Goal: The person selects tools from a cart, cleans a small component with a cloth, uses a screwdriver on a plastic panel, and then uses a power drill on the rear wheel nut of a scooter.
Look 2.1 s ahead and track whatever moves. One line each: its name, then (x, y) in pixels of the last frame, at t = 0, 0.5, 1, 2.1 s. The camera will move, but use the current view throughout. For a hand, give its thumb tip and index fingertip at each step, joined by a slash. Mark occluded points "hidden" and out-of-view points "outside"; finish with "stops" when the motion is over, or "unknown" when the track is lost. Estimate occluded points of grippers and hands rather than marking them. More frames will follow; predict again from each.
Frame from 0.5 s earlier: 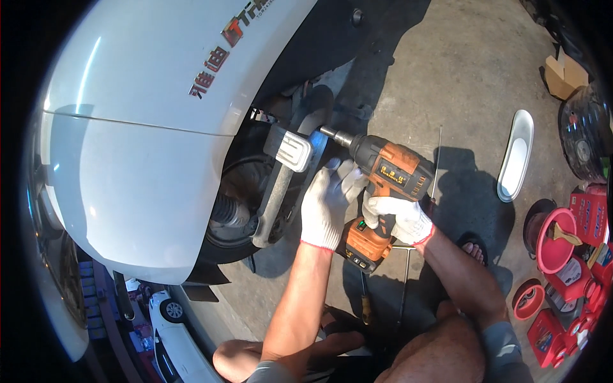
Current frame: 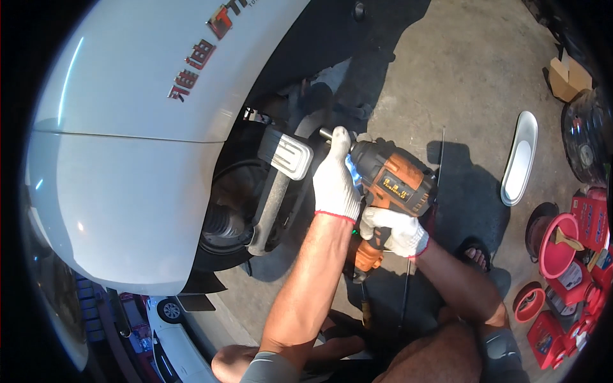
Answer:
left hand: (340, 130)/(355, 136) (342, 129)/(357, 135) (344, 128)/(366, 138) (272, 246)/(259, 236)

